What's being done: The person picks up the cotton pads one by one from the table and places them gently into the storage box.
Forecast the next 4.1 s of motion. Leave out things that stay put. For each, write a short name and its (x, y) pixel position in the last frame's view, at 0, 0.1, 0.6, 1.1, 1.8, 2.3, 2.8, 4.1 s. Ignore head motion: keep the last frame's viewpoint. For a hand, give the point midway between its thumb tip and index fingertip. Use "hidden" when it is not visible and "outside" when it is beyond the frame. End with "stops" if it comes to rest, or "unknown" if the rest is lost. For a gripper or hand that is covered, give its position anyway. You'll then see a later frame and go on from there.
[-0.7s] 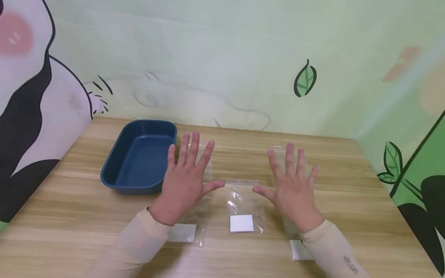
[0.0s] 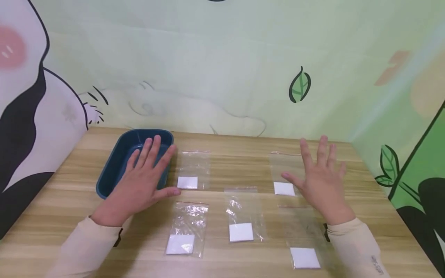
left hand: (178, 166) (170, 166) (143, 166) (128, 175) (127, 168) (128, 168) unknown
right hand: (284, 156) (285, 155) (293, 164) (299, 173) (296, 179) (297, 176) (294, 181) (290, 174)

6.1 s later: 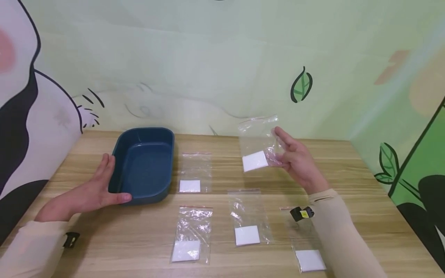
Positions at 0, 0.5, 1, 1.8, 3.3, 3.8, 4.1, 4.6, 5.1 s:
clear zip bag with white cotton pad: (260, 144) (245, 139) (225, 131) (179, 135) (141, 163) (139, 166) (144, 168) stops
right hand: (270, 142) (255, 137) (236, 129) (194, 133) (153, 155) (154, 151) (152, 142) (174, 127) (215, 140)

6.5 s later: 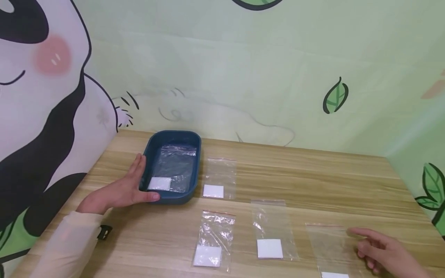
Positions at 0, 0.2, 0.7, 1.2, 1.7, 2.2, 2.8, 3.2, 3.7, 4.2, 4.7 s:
clear zip bag with white cotton pad: (333, 254) (333, 254) (336, 257) (345, 256) (342, 237) (346, 233) (347, 225) (349, 224) (349, 219) (322, 187) (277, 162)
right hand: (337, 229) (335, 230) (331, 234) (342, 229) (335, 219) (339, 223) (337, 219) (342, 214) (341, 208) (318, 181) (277, 156)

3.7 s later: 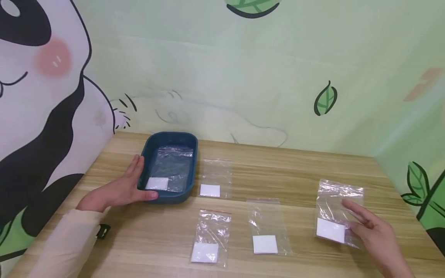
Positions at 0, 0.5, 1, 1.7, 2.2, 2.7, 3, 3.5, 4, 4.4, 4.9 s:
clear zip bag with white cotton pad: (339, 214) (313, 184) (271, 160) (234, 146) (195, 152) (177, 161) (172, 160) (166, 166) stops
right hand: (332, 205) (310, 178) (271, 156) (238, 144) (203, 147) (183, 155) (179, 155) (173, 159) (170, 161) (166, 159) (171, 154)

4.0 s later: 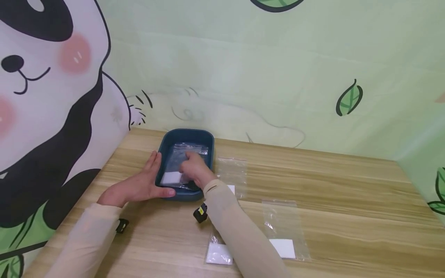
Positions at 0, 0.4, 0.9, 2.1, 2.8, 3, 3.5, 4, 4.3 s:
right hand: (184, 159) (181, 157) (186, 152) (265, 171) (295, 197) (294, 199) (288, 203) (287, 207) (287, 208)

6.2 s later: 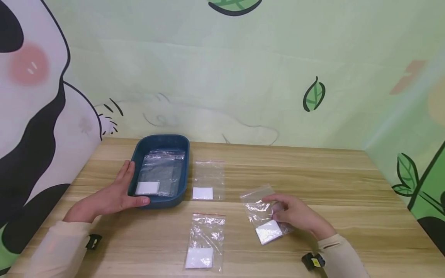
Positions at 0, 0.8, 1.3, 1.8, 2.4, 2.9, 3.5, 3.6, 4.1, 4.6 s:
clear zip bag with white cotton pad: (266, 215) (265, 211) (265, 211) (266, 207) (266, 210) (268, 211) (270, 195) (269, 192) (254, 181) (226, 169)
right hand: (262, 203) (263, 199) (262, 198) (264, 190) (265, 195) (266, 199) (269, 184) (269, 182) (254, 172) (229, 159)

